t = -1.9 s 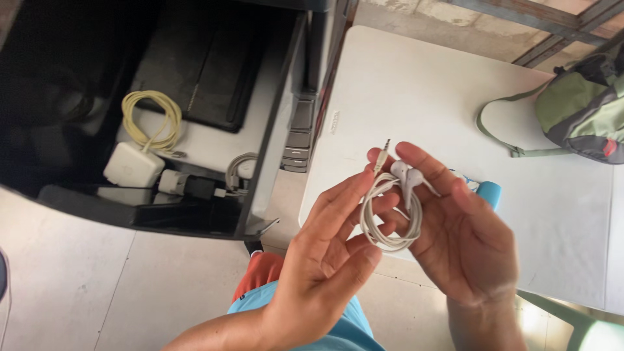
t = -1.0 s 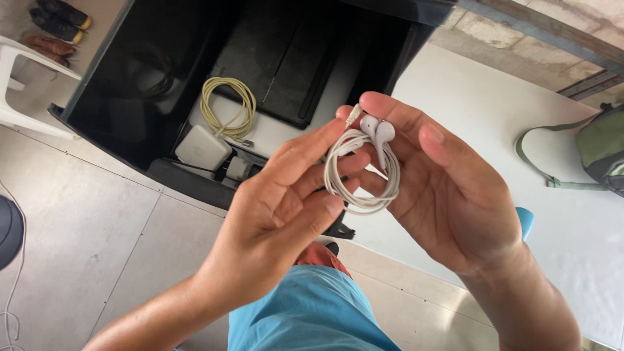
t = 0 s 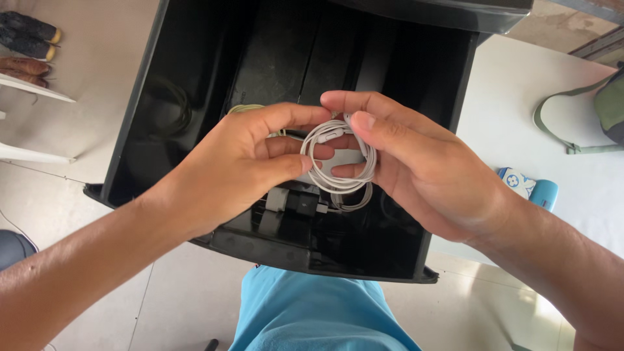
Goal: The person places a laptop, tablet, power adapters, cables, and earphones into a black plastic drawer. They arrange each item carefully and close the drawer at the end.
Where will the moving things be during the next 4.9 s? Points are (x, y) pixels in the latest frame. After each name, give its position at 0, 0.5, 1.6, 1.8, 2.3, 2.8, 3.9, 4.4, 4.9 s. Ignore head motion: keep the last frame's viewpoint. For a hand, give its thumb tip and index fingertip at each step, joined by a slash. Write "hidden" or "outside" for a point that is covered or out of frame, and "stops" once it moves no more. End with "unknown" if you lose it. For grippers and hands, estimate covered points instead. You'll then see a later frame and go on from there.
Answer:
coiled white earphones: (338, 156) (316, 142) (313, 144) (313, 150) (305, 153) (303, 157) stops
left hand: (313, 157)/(332, 118) (302, 139)/(319, 114) (307, 140)/(322, 127) (303, 142)/(321, 132) (302, 141)/(313, 133) (296, 140)/(308, 141) (260, 182)/(307, 164) (257, 182)/(297, 164) (256, 187)/(297, 166)
right hand: (368, 111)/(324, 104) (320, 98)/(307, 104) (303, 77)/(315, 108) (291, 88)/(318, 106) (284, 96)/(313, 98) (285, 110)/(320, 104) (334, 222)/(322, 176) (339, 222)/(325, 173) (342, 221)/(330, 173)

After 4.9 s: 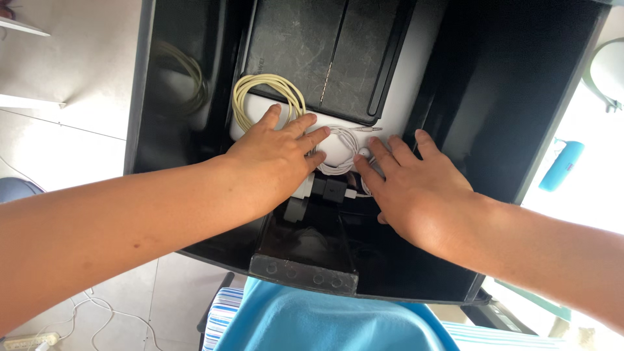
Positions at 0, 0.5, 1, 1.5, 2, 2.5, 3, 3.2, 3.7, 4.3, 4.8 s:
black plastic drawer: (349, 148) (349, 148) (349, 148) (349, 148) (349, 148) (349, 148) (344, 121) (346, 121) (349, 124) (358, 105) (367, 76)
left hand: (278, 182)/(324, 152) (287, 174)/(332, 145) (326, 199)/(348, 150) (348, 245)/(373, 162) (351, 281)/(377, 213) (318, 298)/(325, 207) (289, 307)/(326, 227) (293, 301)/(326, 225) (295, 300)/(332, 224) (328, 252)/(354, 168) (365, 139)/(388, 74)
right hand: (381, 219)/(364, 160) (365, 211)/(349, 149) (370, 237)/(363, 148) (383, 304)/(397, 171) (369, 328)/(437, 210) (324, 307)/(391, 200) (346, 273)/(391, 221) (358, 268)/(394, 228) (370, 255)/(394, 225) (386, 223)/(402, 184) (413, 141)/(428, 103)

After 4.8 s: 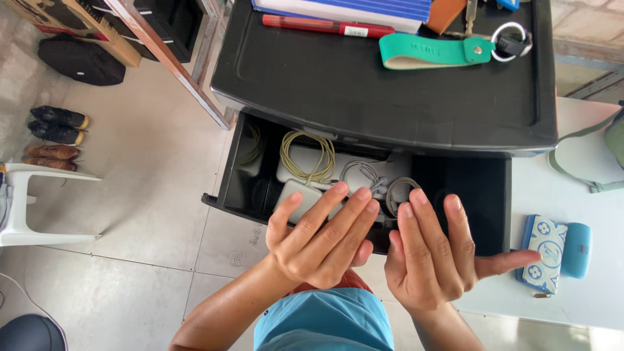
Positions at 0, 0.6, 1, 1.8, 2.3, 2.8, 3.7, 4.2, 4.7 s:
black plastic drawer: (363, 195) (366, 180) (371, 177) (368, 182) (370, 187) (371, 187) (361, 159) (359, 151) (359, 151)
left hand: (366, 239)/(374, 200) (374, 198)/(382, 151) (376, 175)/(386, 129) (390, 166)/(391, 133) (392, 160)/(391, 137) (389, 159)/(389, 140) (386, 148)/(389, 120) (380, 213)/(383, 179) (370, 289)/(367, 256)
right hand: (399, 232)/(405, 207) (390, 197)/(398, 165) (390, 176)/(395, 148) (388, 166)/(396, 145) (393, 169)/(396, 155) (391, 173)/(396, 155) (396, 153)/(399, 122) (403, 217)/(409, 178) (388, 305)/(397, 260)

